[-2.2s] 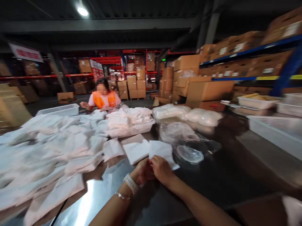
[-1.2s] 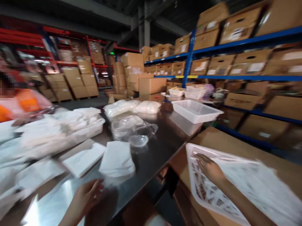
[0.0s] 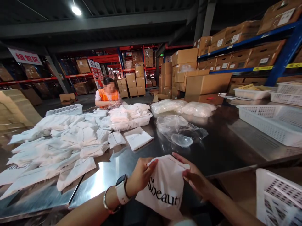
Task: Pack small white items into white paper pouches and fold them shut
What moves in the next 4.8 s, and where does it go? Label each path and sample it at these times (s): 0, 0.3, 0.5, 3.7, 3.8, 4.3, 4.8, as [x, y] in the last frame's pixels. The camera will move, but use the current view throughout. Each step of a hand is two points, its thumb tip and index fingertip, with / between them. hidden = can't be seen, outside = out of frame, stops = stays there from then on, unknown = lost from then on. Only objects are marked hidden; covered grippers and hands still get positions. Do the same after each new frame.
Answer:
white paper pouch: [163, 185] [163, 159] [165, 166] hidden hidden hidden hidden
clear plastic bag: [178, 128] [178, 128] [178, 128] [178, 128] [178, 128] [176, 127] [167, 127]
left hand: [157, 159]/[151, 173] [153, 156]/[156, 162] [150, 172]/[159, 170] [106, 135]/[117, 130] [123, 129]/[126, 128] [141, 145]/[139, 147] unknown
right hand: [186, 172]/[173, 154] [181, 150]/[174, 153] [182, 163]/[177, 161] [175, 150]/[170, 147] [177, 146]/[176, 143] [165, 129]/[164, 128] [188, 147]/[185, 145]

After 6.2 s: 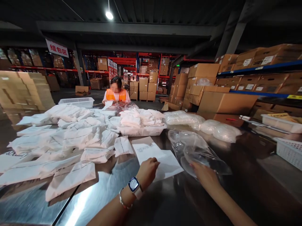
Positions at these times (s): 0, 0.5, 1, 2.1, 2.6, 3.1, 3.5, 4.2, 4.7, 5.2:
white paper pouch: [165, 164] [165, 166] [166, 165] [162, 159] [172, 166] [173, 166] [174, 166] [177, 174] [179, 176] [175, 207]
translucent oval pad: [191, 166] [201, 161] [175, 196] hidden hidden hidden hidden hidden hidden hidden
left hand: [155, 166]/[160, 167] [155, 174]/[158, 177] [158, 174]/[162, 174] [162, 174]/[168, 174] [160, 175]/[173, 167] [158, 172]/[158, 164] [162, 175]/[160, 164] [158, 180]/[162, 168] [166, 183]/[176, 182] outside/[172, 219]
right hand: [194, 166]/[190, 166] [199, 161]/[196, 164] [183, 202]/[178, 200] unknown

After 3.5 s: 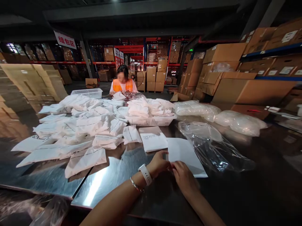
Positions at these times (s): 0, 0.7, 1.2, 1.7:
white paper pouch: [185, 156] [188, 164] [190, 166] [185, 197]
left hand: [171, 165]/[170, 153] [168, 169]/[171, 158] [176, 172]/[186, 172] [169, 218]/[182, 207]

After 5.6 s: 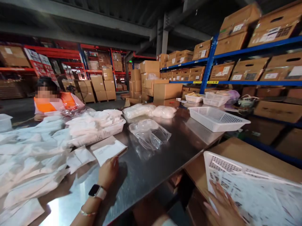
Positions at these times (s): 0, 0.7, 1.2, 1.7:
white paper pouch: [109, 151] [111, 147] [118, 147] [131, 152]
left hand: [116, 161]/[118, 157] [107, 158]/[112, 155] [122, 151]/[121, 152] [131, 164]/[129, 167]
right hand: [206, 202]/[202, 191] [147, 130]/[145, 127] unknown

